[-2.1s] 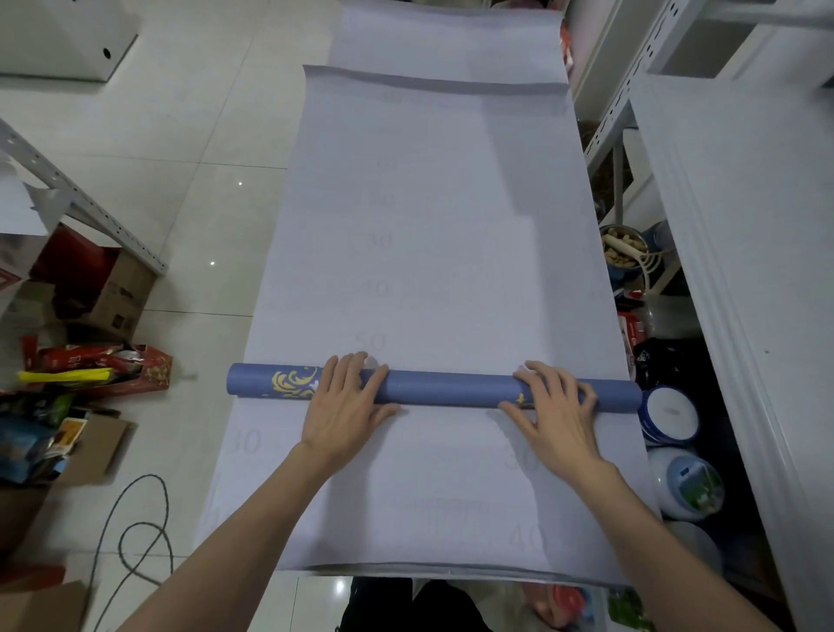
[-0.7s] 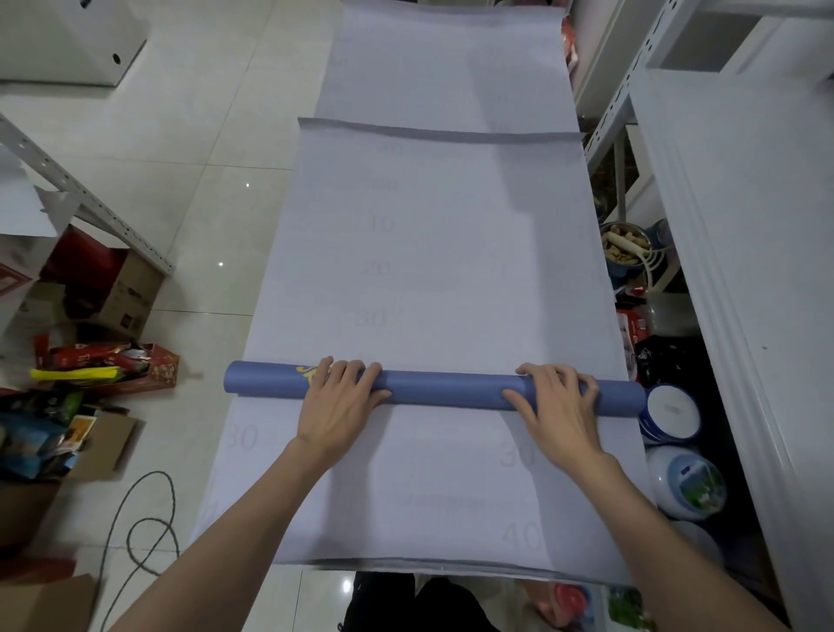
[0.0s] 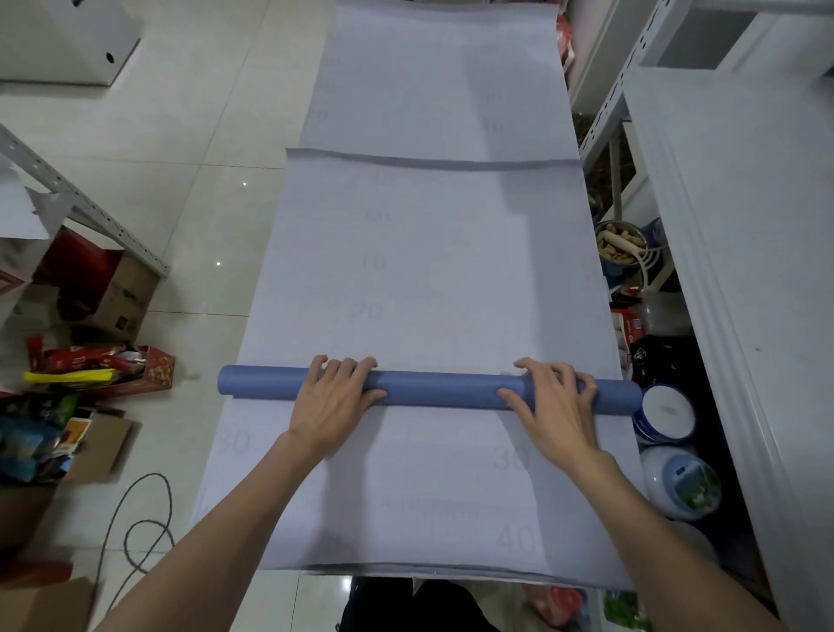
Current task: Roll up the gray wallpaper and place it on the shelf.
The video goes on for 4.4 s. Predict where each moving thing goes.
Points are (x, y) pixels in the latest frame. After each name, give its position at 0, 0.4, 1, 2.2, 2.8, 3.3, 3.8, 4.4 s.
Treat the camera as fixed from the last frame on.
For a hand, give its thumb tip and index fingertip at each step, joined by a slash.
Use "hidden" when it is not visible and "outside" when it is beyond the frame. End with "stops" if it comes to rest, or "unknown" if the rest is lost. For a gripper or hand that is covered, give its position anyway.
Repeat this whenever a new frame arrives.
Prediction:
left hand: (380, 387)/(366, 368) (377, 393)/(364, 372) (375, 396)/(358, 368) (378, 395)/(358, 383) (371, 408)/(354, 374) (369, 397)/(351, 381) (369, 410)/(349, 383) (333, 408)/(342, 380)
right hand: (505, 388)/(522, 371) (503, 397)/(514, 381) (494, 407)/(513, 382) (502, 399)/(519, 386) (498, 415)/(520, 385) (511, 397)/(528, 381) (502, 410)/(527, 391) (521, 419)/(527, 379)

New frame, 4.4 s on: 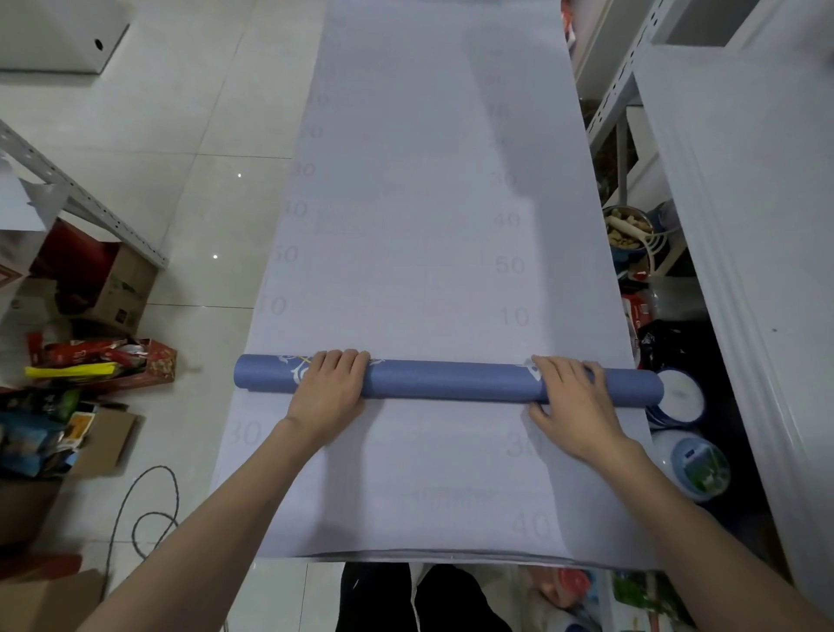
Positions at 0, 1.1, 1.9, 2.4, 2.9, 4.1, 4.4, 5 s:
blue patterned wallpaper: (448, 379) (553, 393) outside outside outside hidden hidden hidden
gray patterned wallpaper: (437, 222) (437, 222) (437, 222) (437, 222) (437, 222) (460, 527) (462, 522) (458, 478)
left hand: (344, 397)/(353, 368) (415, 317)/(441, 297) outside outside (742, 484)/(720, 463) (387, 508)/(391, 487) (390, 498)/(391, 481) (389, 449)/(391, 443)
right hand: (533, 405)/(538, 364) (696, 535)/(711, 501) outside outside outside (516, 469)/(504, 469) (515, 515)/(511, 475) (519, 469)/(521, 441)

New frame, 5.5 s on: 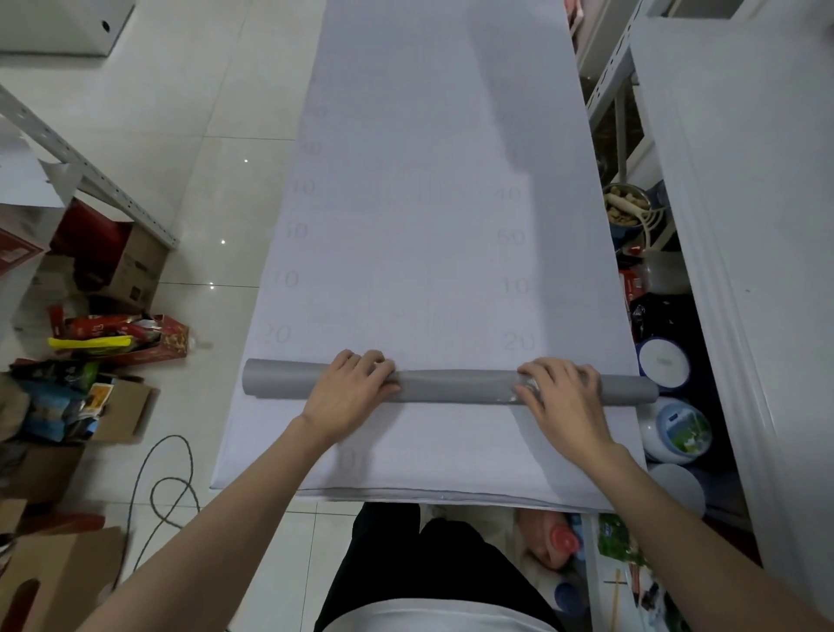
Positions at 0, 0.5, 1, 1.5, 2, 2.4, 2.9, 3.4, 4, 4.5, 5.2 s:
gray patterned wallpaper: (450, 386) (446, 356) (443, 348) (444, 347) (441, 344) (442, 340) (442, 331) (436, 334) (435, 335) (437, 339) (434, 345)
left hand: (395, 378)/(382, 372) (395, 348)/(380, 343) (391, 340)/(380, 335) (391, 335)/(380, 337) (395, 345)/(382, 331) (393, 336)/(380, 327) (393, 336)/(378, 316) (388, 340)/(374, 315) (380, 333)/(373, 321) (385, 348)/(373, 325) (391, 353)/(379, 329)
right hand: (521, 385)/(525, 373) (518, 360)/(526, 350) (517, 343)/(520, 339) (512, 338)/(516, 332) (502, 341)/(514, 338) (513, 332)/(524, 325) (513, 333)/(524, 321) (509, 350)/(521, 325) (504, 332)/(508, 325) (497, 352)/(510, 331) (487, 349)/(497, 331)

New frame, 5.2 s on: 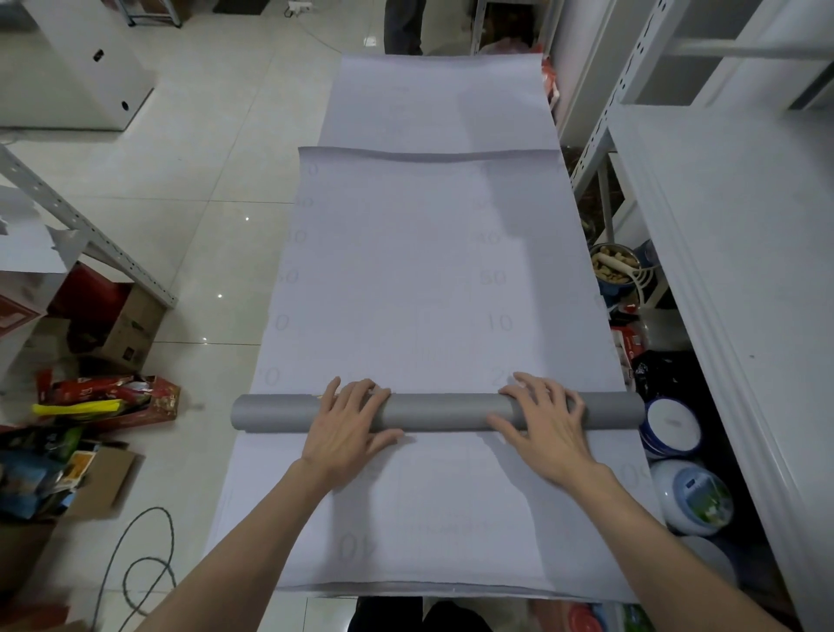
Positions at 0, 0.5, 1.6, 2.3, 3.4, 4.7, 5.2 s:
gray patterned wallpaper: (439, 412) (440, 415) (442, 416) (451, 419) (456, 414) (458, 407) (455, 389)
left hand: (395, 423)/(382, 396) (398, 420)/(381, 397) (405, 419)/(387, 391) (416, 420)/(394, 397) (412, 419)/(390, 398) (392, 422)/(371, 391) (358, 413)/(362, 376)
right hand: (494, 417)/(503, 396) (486, 430)/(502, 407) (485, 421)/(496, 402) (487, 421)/(501, 398) (515, 421)/(536, 396) (536, 432)/(560, 391) (554, 418)/(561, 384)

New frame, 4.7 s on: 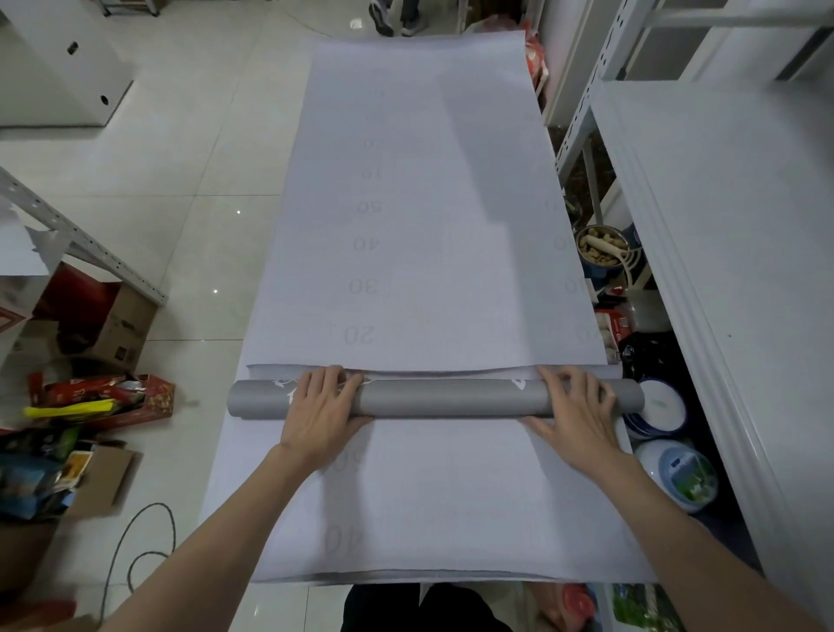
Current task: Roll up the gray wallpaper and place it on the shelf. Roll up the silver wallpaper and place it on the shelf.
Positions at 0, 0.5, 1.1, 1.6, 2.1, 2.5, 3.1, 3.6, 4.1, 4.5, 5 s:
gray patterned wallpaper: (437, 397) (435, 379) (409, 369) (384, 422) outside outside outside outside hidden hidden hidden
silver-gray patterned wallpaper: (424, 235) (424, 235) (424, 235) (424, 235) (424, 235) (424, 235) (424, 235) (424, 235) (424, 235) (427, 563) (436, 525)
left hand: (374, 414)/(353, 384) (341, 406)/(345, 369) (300, 390)/(303, 368) (284, 379)/(299, 356) (652, 500)/(693, 494) outside outside outside/(796, 526) (403, 533)/(396, 510) (375, 548)/(368, 531) (360, 537)/(361, 516)
right hand: (519, 419)/(543, 377) (538, 404)/(544, 370) (549, 400)/(551, 377) (575, 519)/(587, 483) outside outside outside outside (490, 563)/(496, 540) (493, 555)/(491, 564) (500, 514)/(493, 514)

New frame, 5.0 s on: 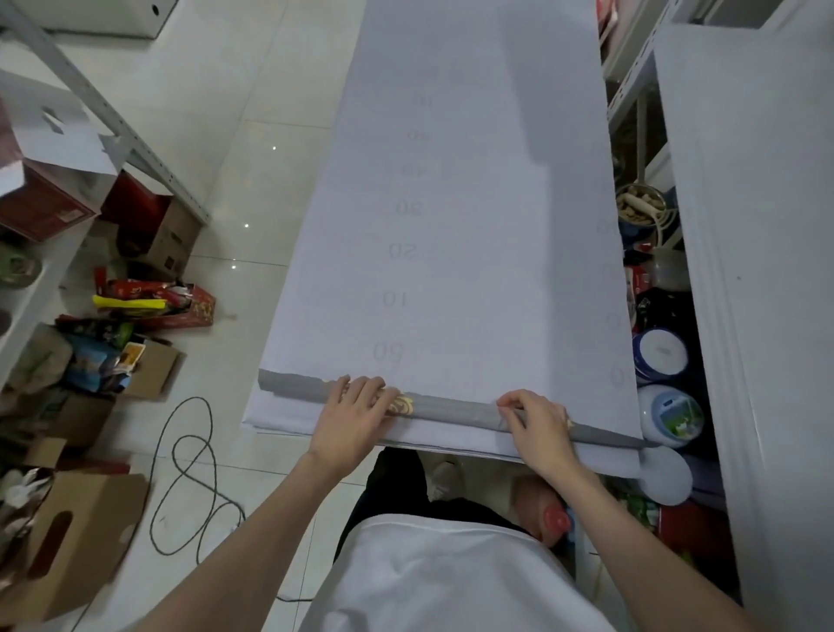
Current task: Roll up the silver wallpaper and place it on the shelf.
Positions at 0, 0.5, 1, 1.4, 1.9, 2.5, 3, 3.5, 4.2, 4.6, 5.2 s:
silver-gray patterned wallpaper: (450, 409) (453, 391) (453, 384) (453, 373) (454, 356) (456, 335) (457, 330) (456, 321) stops
left hand: (386, 410)/(388, 395) (383, 375)/(382, 369) (390, 370)/(385, 356) (400, 360)/(391, 339) (409, 344)/(399, 312) (409, 299)/(400, 288) (409, 285)/(401, 276) (414, 290)/(403, 268) (411, 272)/(402, 266) (414, 267)/(400, 258) (419, 278)/(406, 259)
right hand: (504, 410)/(499, 409) (515, 396)/(516, 385) (509, 388)/(515, 365) (524, 353)/(530, 353) (529, 341)/(536, 334) (531, 309)/(541, 303) (531, 296)/(540, 293) (527, 300)/(540, 286) (532, 292)/(544, 281) (529, 296)/(544, 280) (532, 295)/(546, 275)

